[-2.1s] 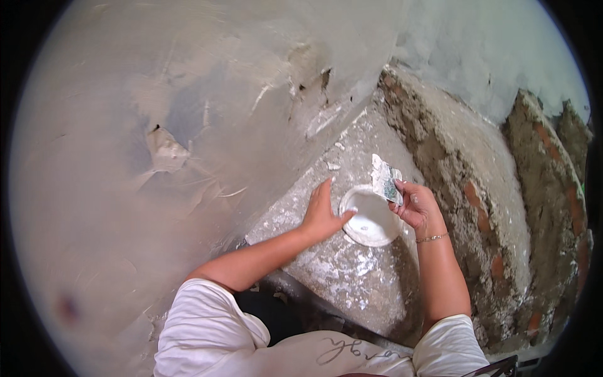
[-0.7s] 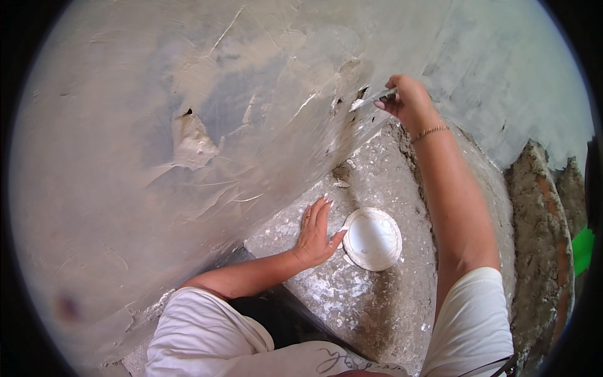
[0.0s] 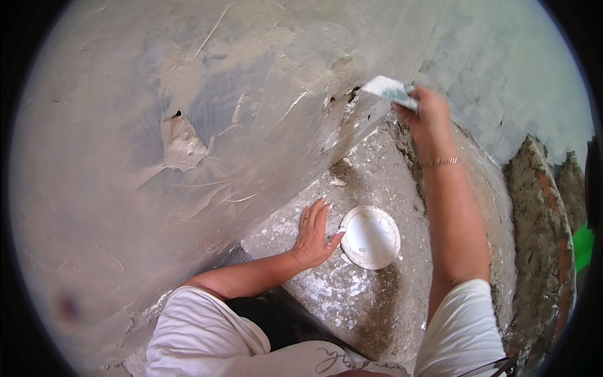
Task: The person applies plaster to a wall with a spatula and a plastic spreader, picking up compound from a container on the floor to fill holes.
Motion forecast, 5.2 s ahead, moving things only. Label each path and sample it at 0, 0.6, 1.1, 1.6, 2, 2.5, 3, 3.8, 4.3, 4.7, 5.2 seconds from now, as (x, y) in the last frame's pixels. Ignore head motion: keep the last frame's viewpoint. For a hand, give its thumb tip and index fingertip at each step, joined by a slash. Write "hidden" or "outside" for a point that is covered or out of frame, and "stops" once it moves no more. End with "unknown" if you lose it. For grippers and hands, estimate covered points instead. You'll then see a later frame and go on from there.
plaster-covered plastic spreader with green print: (390, 91) (354, 110) (375, 109) (354, 96) (360, 135) (374, 114) (374, 112) (335, 121) (324, 142) (373, 122) (366, 127)
left hand: (339, 234)/(325, 205) (339, 234)/(327, 206) (341, 234)/(328, 205) (339, 234)/(328, 206) (340, 235)/(328, 206) (340, 236)/(329, 207) (340, 237)/(330, 206) (321, 246)/(314, 214) (313, 247)/(303, 214) (312, 250)/(304, 219) (313, 250)/(305, 218)
right hand: (408, 90)/(404, 90) (364, 92)/(362, 98) (388, 96)/(388, 99) (364, 83)/(364, 88) (370, 114)/(374, 118) (380, 96)/(386, 99) (372, 123)/(382, 120) (335, 134)/(342, 129) (326, 152)/(333, 147) (369, 133)/(376, 131) (368, 142)/(373, 137)

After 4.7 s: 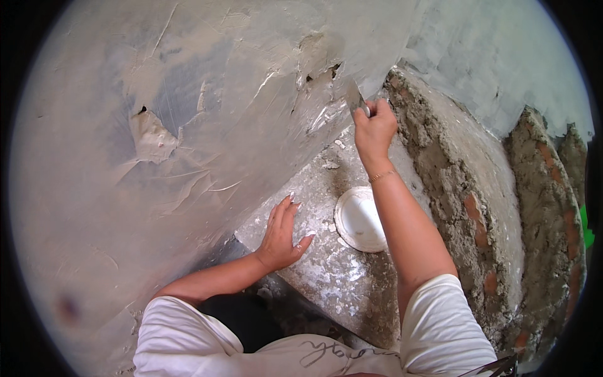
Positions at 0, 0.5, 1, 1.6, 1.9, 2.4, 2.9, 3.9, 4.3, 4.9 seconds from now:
plaster-covered plastic spreader with green print: (357, 100) (351, 105) (349, 115) (324, 95) (319, 126) (321, 125) (345, 123) (311, 132) (336, 122) (330, 104)
right hand: (355, 111)/(361, 109) (353, 120)/(358, 115) (349, 127)/(354, 122) (321, 109)/(328, 102) (318, 136)/(326, 128) (315, 134)/(322, 130) (344, 135)/(350, 134) (312, 133)/(318, 134) (328, 134)/(334, 132) (322, 116)/(327, 112)

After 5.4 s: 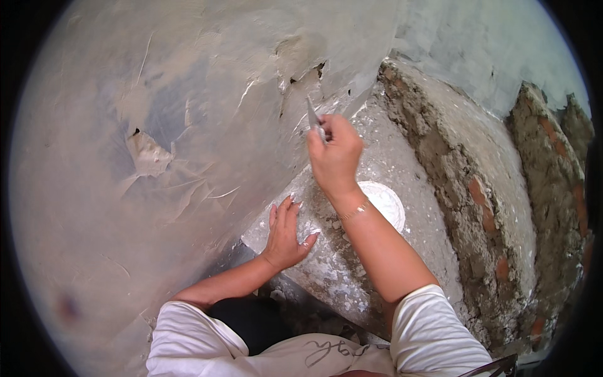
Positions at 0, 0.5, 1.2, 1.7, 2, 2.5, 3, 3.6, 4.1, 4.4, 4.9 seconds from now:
plaster-covered plastic spreader with green print: (315, 120) (361, 110) (338, 135) (296, 147) (328, 121) (321, 137) (307, 119) (288, 138) (288, 108) (272, 181) (291, 176)
right hand: (307, 140)/(315, 132) (362, 117)/(368, 120) (340, 136)/(344, 135) (296, 158)/(303, 155) (322, 129)/(329, 127) (317, 145)/(321, 141) (307, 130)/(312, 126) (291, 142)/(295, 135) (283, 127)/(290, 120) (274, 192)/(281, 182) (297, 184)/(302, 177)

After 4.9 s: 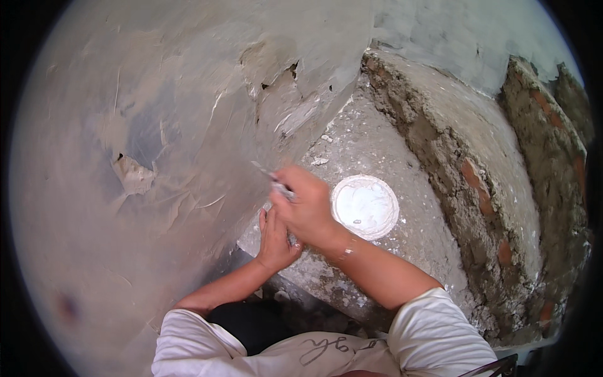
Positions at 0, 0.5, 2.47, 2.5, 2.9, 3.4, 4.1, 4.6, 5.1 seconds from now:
plaster-covered plastic spreader with green print: (273, 179) (396, 195) (418, 283) (416, 284) (405, 293) (371, 246) (324, 116) (330, 113) (285, 164)
left hand: (305, 238)/(292, 208) (301, 253)/(289, 216) (309, 265)/(296, 230) (309, 265)/(296, 231) (311, 267)/(299, 232) (310, 271)/(297, 230) (311, 270)/(297, 230) (313, 268)/(295, 231) (308, 272)/(292, 233)
right hand: (280, 185)/(284, 178) (412, 185)/(405, 182) (432, 285)/(431, 269) (431, 287)/(430, 270) (422, 292)/(411, 279) (390, 253)/(388, 240) (323, 121)/(326, 110) (328, 124)/(328, 114) (287, 173)/(288, 156)

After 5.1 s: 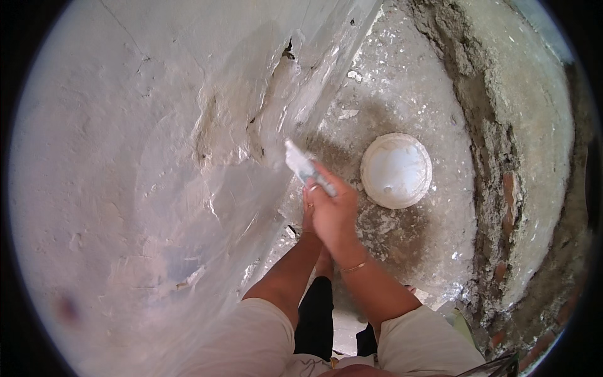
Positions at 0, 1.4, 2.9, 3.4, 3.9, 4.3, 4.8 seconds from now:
plaster-covered plastic spreader with green print: (307, 169) (296, 179) (291, 137) (315, 147) (298, 180) (284, 196) (280, 168)
right hand: (311, 179)/(309, 157) (298, 198)/(291, 161) (286, 167)/(297, 129) (305, 173)/(314, 138) (292, 201)/(292, 157) (281, 212)/(279, 170) (289, 185)/(289, 153)

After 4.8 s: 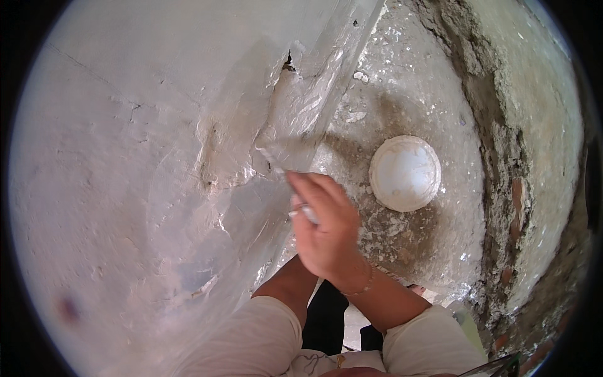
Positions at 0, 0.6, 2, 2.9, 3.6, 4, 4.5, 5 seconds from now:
plaster-covered plastic spreader with green print: (286, 184) (289, 120) (306, 180) (244, 202) (274, 181) (254, 195) (228, 211) (222, 149)
right hand: (295, 199)/(295, 169) (296, 150)/(295, 107) (310, 198)/(302, 167) (276, 246)/(252, 215) (290, 224)/(280, 178) (278, 241)/(261, 202) (260, 249)/(230, 222) (275, 203)/(234, 171)

